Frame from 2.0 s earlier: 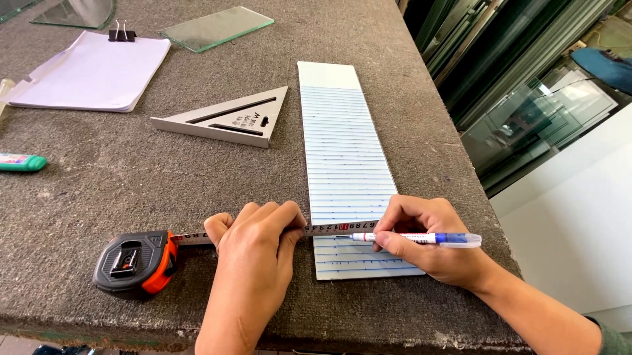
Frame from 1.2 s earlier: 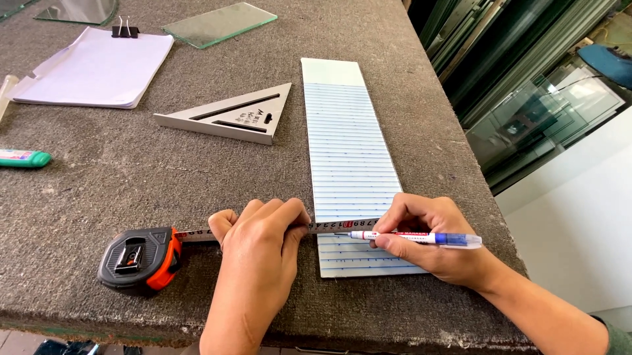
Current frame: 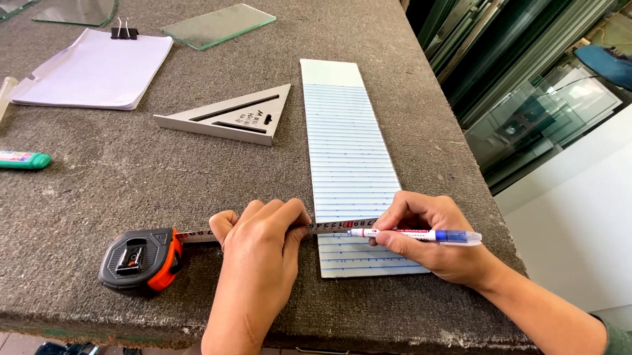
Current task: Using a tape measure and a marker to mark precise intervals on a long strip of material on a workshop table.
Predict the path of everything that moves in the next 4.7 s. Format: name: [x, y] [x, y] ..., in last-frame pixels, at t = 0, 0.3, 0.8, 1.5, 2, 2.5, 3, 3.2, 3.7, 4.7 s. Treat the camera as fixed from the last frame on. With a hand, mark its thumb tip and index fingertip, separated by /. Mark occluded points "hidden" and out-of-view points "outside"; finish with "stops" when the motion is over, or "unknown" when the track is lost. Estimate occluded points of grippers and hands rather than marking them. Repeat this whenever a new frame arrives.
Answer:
black and orange tape measure: [140, 260] [141, 260] [140, 260] [140, 261] [142, 260] [148, 261] [146, 258] [154, 237] [176, 218] [167, 223]
white and blue marker pen: [415, 236] [409, 237] [406, 238] [410, 235] [460, 205] [484, 197] [488, 195] [486, 194] [498, 201] [498, 181]
left hand: [298, 227]/[303, 239] [298, 225]/[302, 239] [297, 226]/[302, 239] [297, 226]/[302, 239] [297, 224]/[303, 232] [299, 225]/[304, 229] [253, 230]/[254, 234] [245, 214]/[263, 199] [279, 201]/[274, 203] [276, 200]/[268, 203]
right hand: [378, 239]/[385, 236] [371, 241]/[379, 238] [369, 243]/[376, 238] [375, 240]/[381, 236] [430, 190]/[430, 198] [460, 173]/[457, 182] [463, 173]/[462, 175] [466, 169]/[462, 174] [481, 169]/[467, 175] [459, 170]/[465, 182]

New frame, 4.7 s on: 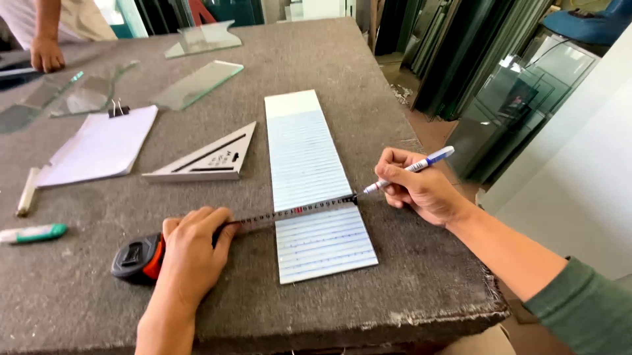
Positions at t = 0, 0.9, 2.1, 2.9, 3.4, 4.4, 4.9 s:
white and blue marker pen: [409, 170] [408, 181] [406, 182] [405, 183] [406, 183] [402, 183] [400, 184]
right hand: [373, 167]/[384, 176] [367, 190]/[385, 192] [366, 193]/[374, 195] [365, 191]/[382, 195] [365, 190]/[382, 194] [363, 193]/[377, 195] [360, 194]/[375, 196]

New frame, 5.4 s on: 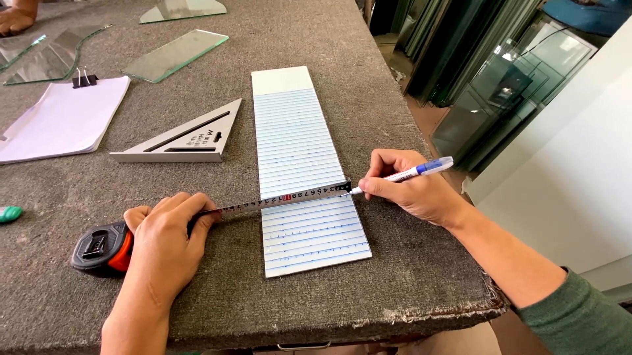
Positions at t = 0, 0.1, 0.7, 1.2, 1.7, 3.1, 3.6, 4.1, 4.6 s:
black and orange tape measure: [103, 248] [98, 250] [116, 251] stops
white and blue marker pen: [402, 176] [397, 174] [413, 163] [425, 154] [412, 169] [400, 169] [402, 167] [396, 174] [396, 174]
left hand: [212, 215]/[213, 222] [212, 217]/[211, 215] [237, 214]/[226, 206] [313, 109]/[301, 110] [335, 192]/[319, 184] [325, 192]/[320, 194] stops
right hand: [358, 185]/[374, 188] [356, 183]/[367, 187] [338, 142]/[338, 147] [386, 153]/[399, 169] [372, 175]/[377, 176] [355, 180]/[368, 181] [357, 175]/[370, 177] [355, 185]/[365, 180] [355, 186]/[365, 182]

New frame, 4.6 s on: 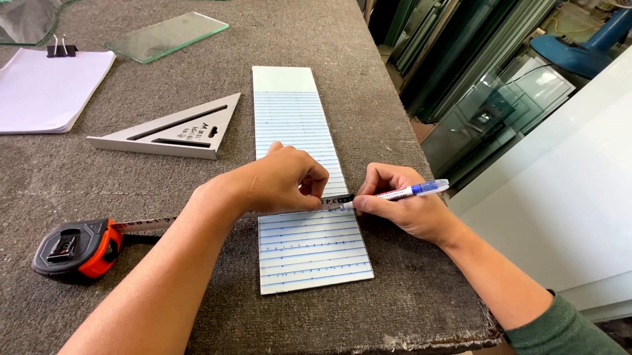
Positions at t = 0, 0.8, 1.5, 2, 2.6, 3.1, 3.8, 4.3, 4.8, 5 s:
white and blue marker pen: [396, 194] [396, 193] [388, 195] [387, 194] [387, 194] [391, 191] [382, 196] [381, 196] [383, 196] [386, 192]
left hand: [319, 206]/[313, 208] [312, 207]/[310, 207] [313, 208]/[311, 206] [313, 206]/[310, 206] [314, 208]/[311, 206] [307, 209]/[304, 209] [303, 210]/[303, 210] stops
right hand: [352, 202]/[362, 198] [354, 201]/[359, 194] [347, 201]/[354, 197] [346, 200]/[353, 197] [346, 201]/[353, 197] [354, 198]/[359, 190] [350, 201]/[349, 196] [350, 201]/[349, 197] [350, 198]/[350, 196] [359, 197]/[362, 191]

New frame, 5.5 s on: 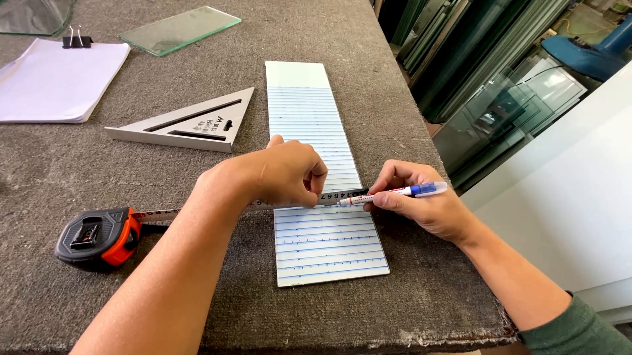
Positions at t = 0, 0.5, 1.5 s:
left hand: [310, 208]/[316, 204] [311, 207]/[317, 203] [297, 198]/[297, 202]

